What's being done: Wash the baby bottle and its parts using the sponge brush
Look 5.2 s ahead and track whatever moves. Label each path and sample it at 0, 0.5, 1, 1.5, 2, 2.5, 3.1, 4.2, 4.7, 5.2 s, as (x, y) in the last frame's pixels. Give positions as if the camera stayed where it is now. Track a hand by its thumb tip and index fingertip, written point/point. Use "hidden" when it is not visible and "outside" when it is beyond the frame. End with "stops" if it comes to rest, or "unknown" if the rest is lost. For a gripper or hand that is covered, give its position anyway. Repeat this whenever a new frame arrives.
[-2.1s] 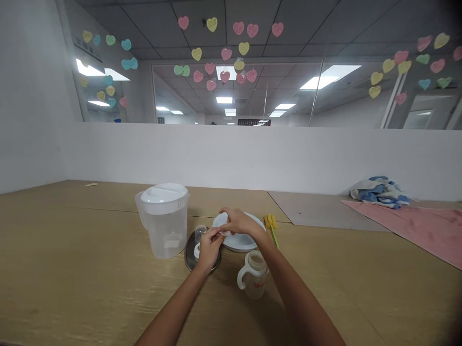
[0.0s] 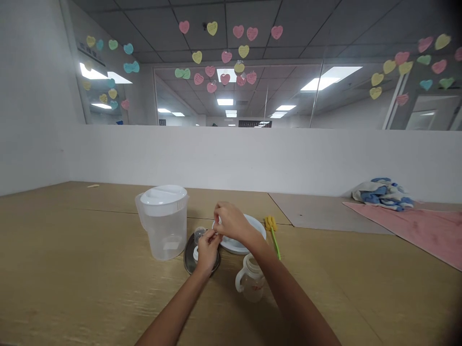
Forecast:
thin wire straw brush: hidden (220, 218) (224, 209) (254, 199) (243, 219) (233, 219) (228, 226) (235, 233) stops
clear nipple with straw: (219, 233) (223, 234) (227, 234) (229, 239) (231, 239) (231, 239) (231, 239) (228, 235) (226, 225) (232, 218)
left hand: (224, 233)/(224, 238) (226, 231)/(227, 232) (228, 234)/(231, 233) (232, 239)/(234, 241) (233, 240)/(234, 242) (233, 240)/(235, 242) (232, 240)/(234, 242) (230, 237)/(234, 238) (226, 233)/(229, 235) (230, 246)/(232, 240)
right hand: (220, 222)/(218, 224) (229, 200)/(227, 202) (235, 190)/(236, 192) (266, 179)/(267, 180) (253, 201)/(250, 200) (246, 197)/(248, 200) (232, 206)/(239, 205) (239, 223)/(237, 219) (228, 232)/(225, 231) (231, 222)/(228, 220)

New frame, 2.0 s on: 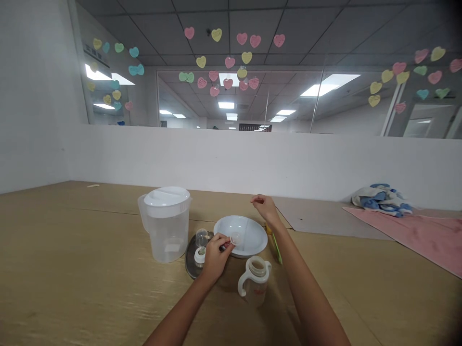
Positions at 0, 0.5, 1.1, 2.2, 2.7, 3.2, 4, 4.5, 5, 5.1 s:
thin wire straw brush: (248, 222) (241, 222) (240, 229) (240, 236) stops
clear nipple with straw: (232, 241) (233, 242) (233, 242) (230, 238) (229, 227) (234, 220) (232, 218) (243, 201) (245, 217) (245, 222)
left hand: (235, 243)/(236, 244) (235, 243)/(236, 244) (235, 243)/(236, 245) (233, 239)/(236, 240) (228, 236)/(231, 238) (233, 248)/(234, 243) (257, 290)/(259, 265) (259, 288)/(255, 268) (254, 273)/(246, 263) (252, 271)/(242, 263)
right hand: (254, 204)/(251, 203) (249, 200)/(250, 203) (236, 209)/(242, 208) (241, 226)/(238, 222) (230, 235)/(227, 234) (232, 225)/(230, 222) (236, 222)/(233, 220) (242, 203)/(240, 197) (248, 229)/(242, 218) (250, 234)/(241, 222)

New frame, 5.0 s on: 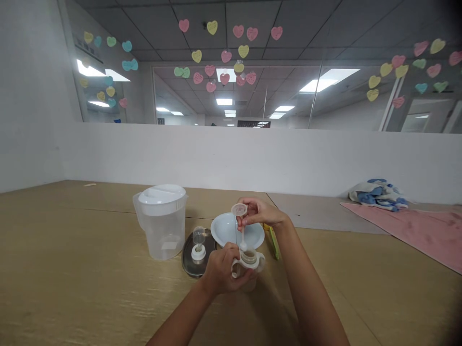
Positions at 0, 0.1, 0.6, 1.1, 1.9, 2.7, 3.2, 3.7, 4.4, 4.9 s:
clear nipple with straw: (240, 213) (240, 219) (241, 219) (242, 228) (240, 251) (240, 251) (240, 251) (240, 251) (240, 251) hidden
white screw collar ring: (199, 252) (199, 252) (199, 252) hidden hidden (222, 227) (214, 223) (215, 214) (245, 228) (243, 243)
left hand: (250, 269)/(241, 260) (248, 268)/(238, 260) (245, 266)/(235, 256) (207, 242)/(211, 243) (201, 244)/(208, 241) (214, 236)/(220, 230) (205, 232)/(208, 230) (205, 231)/(208, 230) (253, 276)/(245, 242) (249, 264)/(242, 247)
right hand: (243, 225)/(238, 215) (245, 231)/(236, 218) (246, 231)/(233, 216) (245, 241)/(237, 228) (244, 237)/(242, 229) (216, 243)/(204, 228) (209, 235)/(202, 223) (207, 222)/(208, 218) (240, 223)/(238, 223) (243, 238)/(244, 230)

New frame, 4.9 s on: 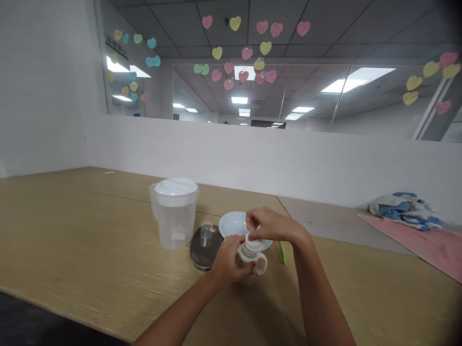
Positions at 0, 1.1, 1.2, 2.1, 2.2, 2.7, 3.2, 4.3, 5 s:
white screw collar ring: (253, 243) (248, 247) (248, 247) (245, 249) (245, 249) (243, 251) (241, 249) (238, 250) (241, 247)
clear bottle cap: (206, 232) (206, 232) (206, 232) (206, 232) (206, 232) (206, 232) (206, 232) (214, 220) (231, 214)
baby bottle with handles: (249, 265) (248, 266) (247, 265) (245, 264) (245, 264) (243, 266) (242, 265) (238, 264) (239, 263)
left hand: (257, 265)/(250, 247) (254, 266)/(249, 241) (254, 265)/(249, 240) (252, 265)/(246, 242) (251, 265)/(246, 241) (250, 264)/(241, 240) (245, 258)/(238, 240) (219, 223)/(215, 220) (241, 249)/(223, 217)
right hand: (253, 238)/(254, 231) (252, 241)/(238, 235) (253, 241)/(239, 231) (241, 236)/(239, 228) (239, 235)/(240, 228) (238, 243)/(233, 233) (234, 240)/(232, 230) (226, 237)/(231, 226) (233, 225)/(226, 204)

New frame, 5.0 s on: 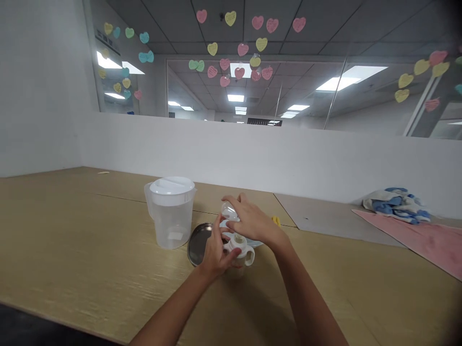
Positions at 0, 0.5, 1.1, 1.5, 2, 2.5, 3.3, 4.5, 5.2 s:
clear bottle cap: (229, 211) (234, 230) (232, 231) (232, 232) (231, 232) (231, 231) (234, 232) (242, 222) (246, 226)
left hand: (239, 247)/(220, 215) (251, 254)/(229, 216) (250, 254)/(231, 218) (249, 252)/(233, 221) (248, 252)/(232, 220) (248, 251)/(232, 221) (251, 253)/(235, 220) stops
right hand: (230, 223)/(224, 202) (234, 248)/(231, 223) (233, 248)/(232, 230) (232, 248)/(234, 241) (231, 248)/(232, 236) (232, 251)/(232, 235) (232, 244)/(235, 231) (234, 229)/(242, 216) (243, 231)/(244, 228)

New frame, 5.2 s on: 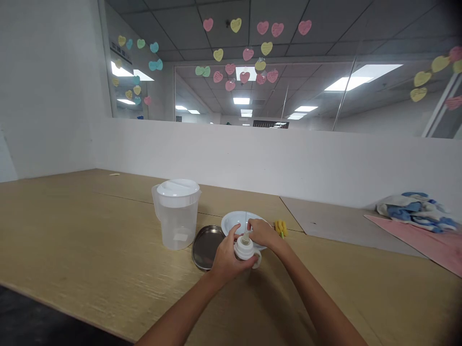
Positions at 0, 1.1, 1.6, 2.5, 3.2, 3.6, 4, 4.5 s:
clear nipple with straw: (245, 240) (245, 239) (246, 240) (269, 199) (247, 225) (245, 220) (240, 226) (242, 225)
white screw collar ring: (244, 246) (243, 245) (244, 246) (267, 199) (243, 228) (242, 220) (235, 229) (238, 226)
left hand: (255, 259)/(241, 225) (255, 258)/(238, 222) (257, 261)/(239, 224) (238, 241)/(235, 226) (244, 243)/(248, 236) (244, 243)/(247, 238) (245, 244)/(250, 239) (247, 245)/(248, 243)
right hand: (247, 234)/(249, 232) (244, 253)/(240, 243) (248, 233)/(245, 239) (275, 193)/(274, 191) (250, 217)/(250, 223) (250, 209)/(249, 213) (239, 214)/(241, 224) (243, 215)/(245, 224)

